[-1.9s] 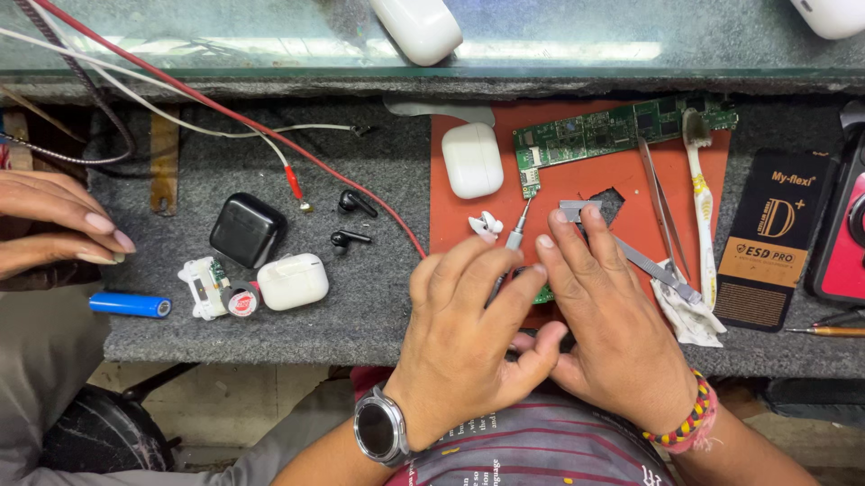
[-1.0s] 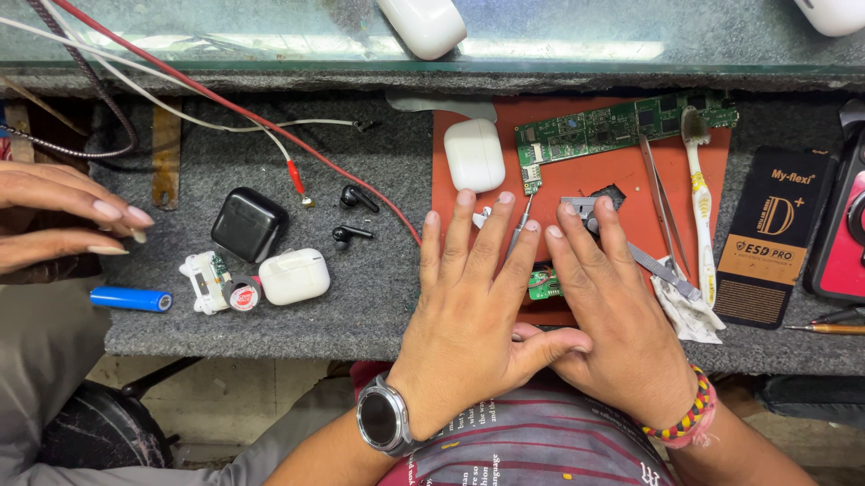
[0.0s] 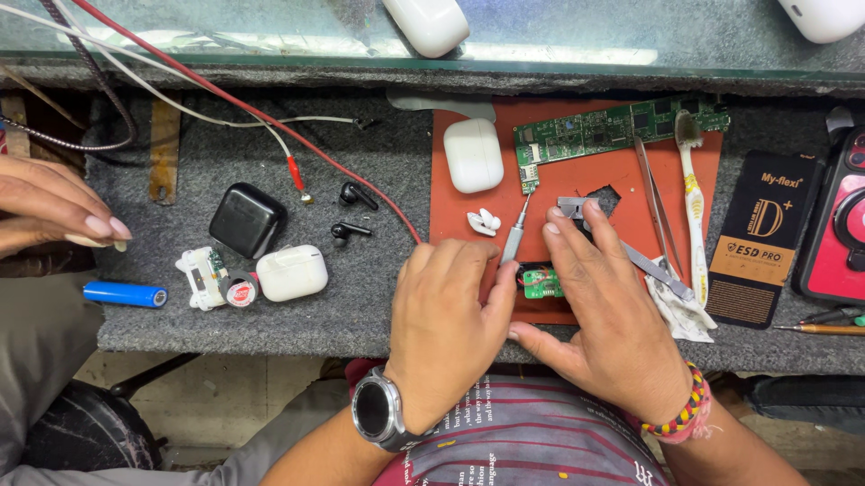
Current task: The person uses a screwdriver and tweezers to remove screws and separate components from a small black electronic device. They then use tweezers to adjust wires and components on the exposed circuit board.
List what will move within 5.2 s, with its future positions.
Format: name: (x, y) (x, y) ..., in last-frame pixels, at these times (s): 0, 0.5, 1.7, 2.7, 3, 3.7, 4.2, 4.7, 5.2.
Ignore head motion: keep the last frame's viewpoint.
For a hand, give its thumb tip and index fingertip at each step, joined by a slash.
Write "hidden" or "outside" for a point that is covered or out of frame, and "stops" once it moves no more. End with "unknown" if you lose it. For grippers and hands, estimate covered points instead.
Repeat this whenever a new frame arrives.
small gray precision screwdriver: (512, 247) (534, 251) (598, 273) (600, 294) (599, 291) (587, 291) (587, 291) (598, 294) (611, 299)
small black device with green circuit board: (541, 282) (541, 282) (544, 265) (515, 288) (516, 289) (518, 293) (523, 294) stops
left hand: (509, 271)/(496, 256) (519, 291)/(509, 270) (551, 316)/(521, 240) (513, 316)/(515, 263) (511, 316)/(516, 267) (511, 318)/(523, 269) (509, 320)/(528, 269) (516, 316)/(531, 269) (517, 317)/(530, 268)
right hand: (516, 333)/(551, 223) (624, 294)/(626, 256) (564, 295)/(572, 259) (608, 313)/(606, 282) (609, 312)/(611, 283) (609, 319)/(606, 286) (622, 338)/(605, 294) (616, 326)/(606, 284) (612, 333)/(612, 286)

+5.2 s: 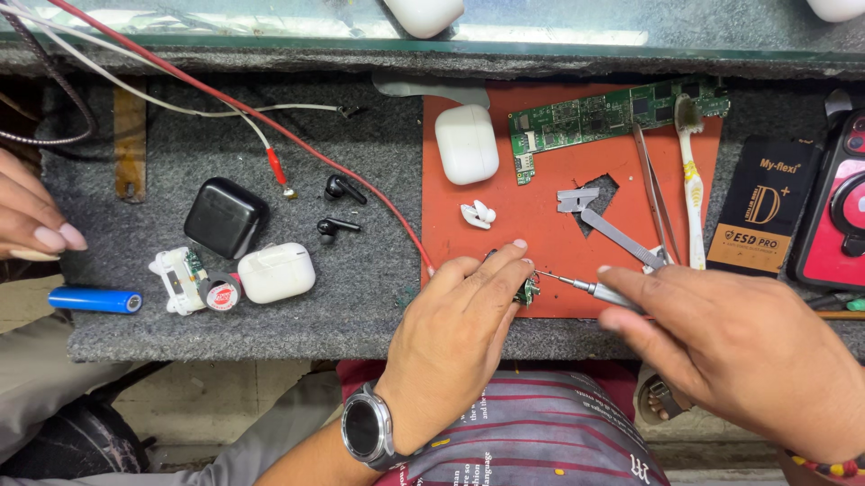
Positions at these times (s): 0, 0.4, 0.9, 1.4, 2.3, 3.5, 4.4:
small gray precision screwdriver: (612, 296) (615, 295) (639, 276) (582, 265) (586, 262) (614, 311) (613, 311)
left hand: (512, 313)/(526, 263) (514, 314)/(524, 262) (513, 317)/(523, 264) (509, 311)/(525, 263) (499, 323)/(528, 267) (504, 307)/(509, 252) (509, 307)/(518, 255)
right hand: (609, 327)/(609, 278) (623, 321)/(610, 278) (637, 301)/(643, 257) (547, 282)/(547, 272) (551, 288)/(560, 267) (621, 327)/(618, 301) (614, 326)/(610, 301)

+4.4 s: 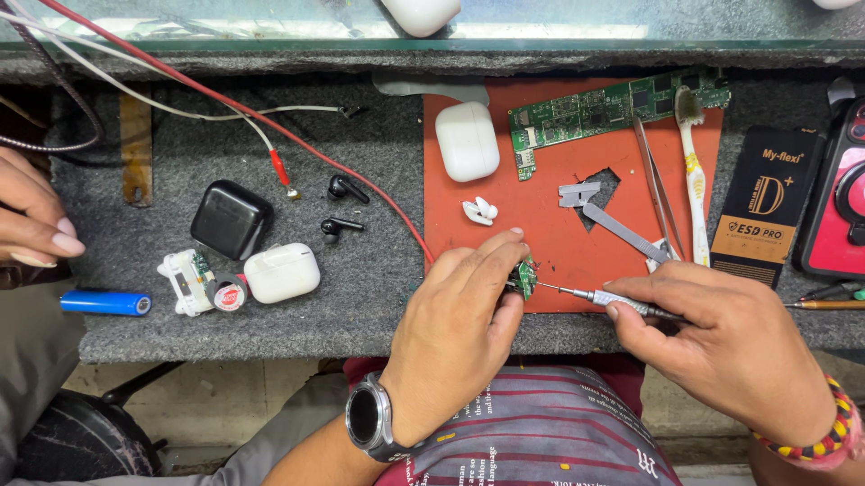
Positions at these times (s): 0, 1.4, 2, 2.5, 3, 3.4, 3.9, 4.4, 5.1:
small gray precision screwdriver: (616, 302) (600, 294) (614, 301) (589, 291) (597, 295) (618, 299) (638, 284) (581, 279) (577, 270)
left hand: (512, 300)/(519, 248) (518, 305)/(524, 248) (516, 305)/(523, 248) (517, 303)/(523, 245) (518, 301)/(527, 242) (518, 302)/(527, 241) (518, 303)/(530, 239) (519, 302)/(528, 240) (506, 291)/(502, 226)
right hand: (618, 316)/(613, 292) (609, 322)/(605, 288) (604, 324)/(609, 282) (626, 328)/(597, 291) (616, 330)/(600, 288) (614, 333)/(609, 279) (643, 308)/(630, 267) (550, 292)/(551, 271) (551, 276)/(550, 259)

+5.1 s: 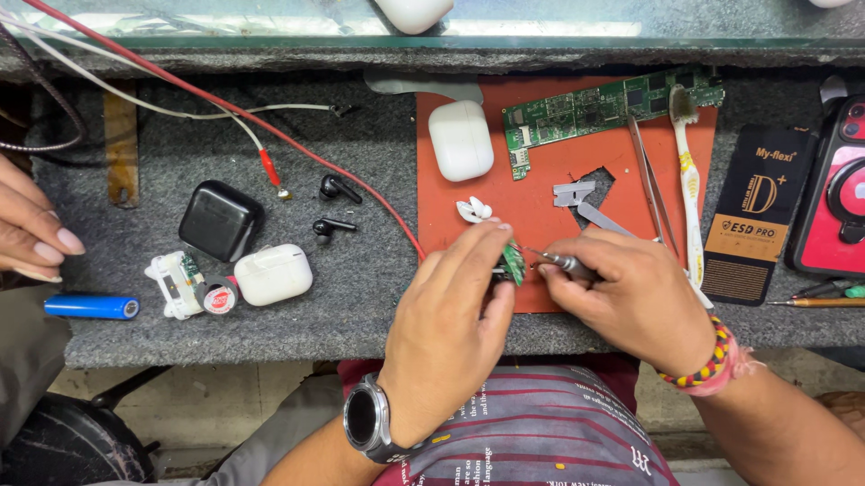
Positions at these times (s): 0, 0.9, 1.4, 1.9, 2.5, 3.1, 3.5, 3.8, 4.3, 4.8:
small gray precision screwdriver: (576, 269) (680, 233) (579, 278) (578, 272) (590, 257) (586, 251) (585, 262) (584, 264) (586, 268) (591, 258)
small black device with green circuit board: (508, 266) (517, 272) (523, 282) (529, 282) (545, 288) (547, 291) (541, 293) (532, 295) (532, 299) (524, 279)
left hand: (505, 290)/(502, 225) (510, 298)/(514, 230) (517, 315)/(514, 229) (519, 314)/(520, 229) (525, 330)/(527, 237) (524, 338)/(533, 263) (524, 338)/(535, 247) (500, 308)/(527, 248) (500, 291)/(529, 247) (543, 326)/(521, 234)
right hand: (550, 275)/(549, 258) (642, 238)/(633, 227) (547, 297)/(542, 251) (551, 305)/(542, 250) (594, 280)/(566, 258) (602, 273)/(564, 253) (601, 297)/(562, 249) (575, 289)/(567, 269) (567, 298)/(553, 270) (570, 285)/(562, 259)

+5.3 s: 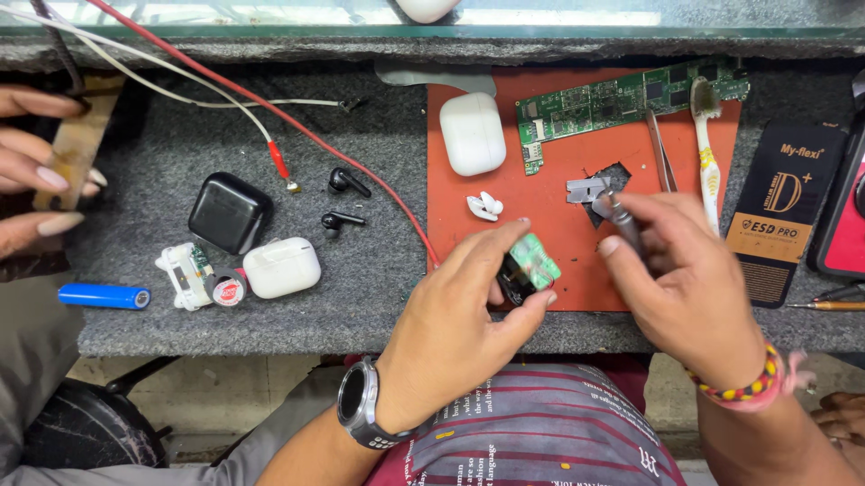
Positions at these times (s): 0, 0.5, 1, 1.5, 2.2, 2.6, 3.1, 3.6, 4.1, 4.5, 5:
left hand: (545, 304)/(520, 220) (545, 311)/(515, 219) (553, 320)/(531, 229) (547, 321)/(529, 227) (526, 290)/(511, 220) (534, 302)/(523, 223) (519, 299)/(532, 239) (522, 303)/(526, 233) (537, 306)/(528, 245) (530, 304)/(532, 241) (529, 301)/(530, 239)
right hand: (610, 245)/(617, 203) (616, 249)/(622, 224) (571, 300)/(568, 280) (575, 304)/(576, 274) (606, 350)/(618, 325) (581, 305)/(593, 271) (550, 322)/(532, 293) (552, 316)/(537, 287) (611, 271)/(600, 247) (662, 201)/(674, 176) (676, 198)/(695, 161)

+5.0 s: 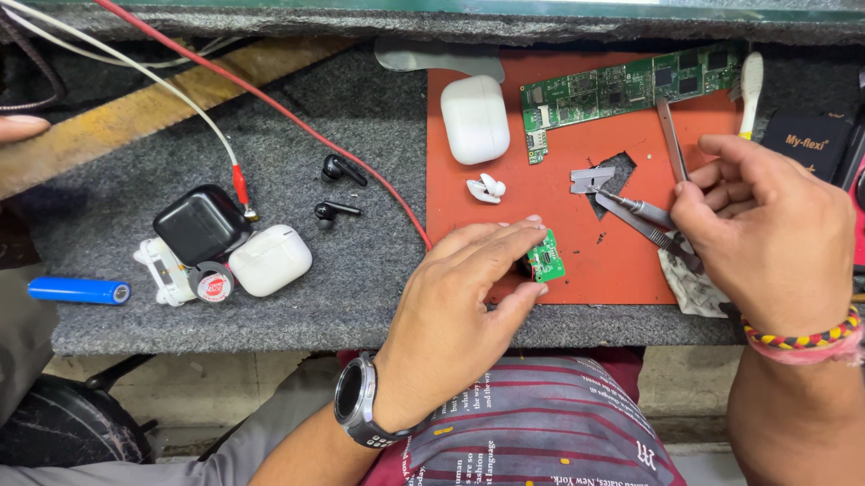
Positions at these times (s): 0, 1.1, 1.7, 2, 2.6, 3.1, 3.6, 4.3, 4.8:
small black device with green circuit board: (541, 257) (545, 262) (551, 266) (553, 266) (554, 267) (556, 268) (557, 271) stops
long metal tweezers: (677, 162) (647, 386) (675, 350) (647, 366) (645, 358) (648, 354) (650, 355) (649, 362) (682, 349)
left hand: (537, 292)/(540, 229) (543, 299)/(541, 234) (549, 302)/(547, 242) (549, 300)/(546, 243) (549, 300)/(549, 246) (549, 302)/(548, 246) (552, 307)/(548, 248) (550, 308)/(549, 251) (553, 314)/(550, 253)
right hand: (689, 188)/(711, 150) (623, 384)/(594, 376) (620, 330)/(672, 322) (593, 333)/(635, 335) (596, 330)/(634, 331) (599, 329)/(640, 331) (603, 334)/(642, 335) (604, 340)/(640, 347) (632, 327)/(669, 317)

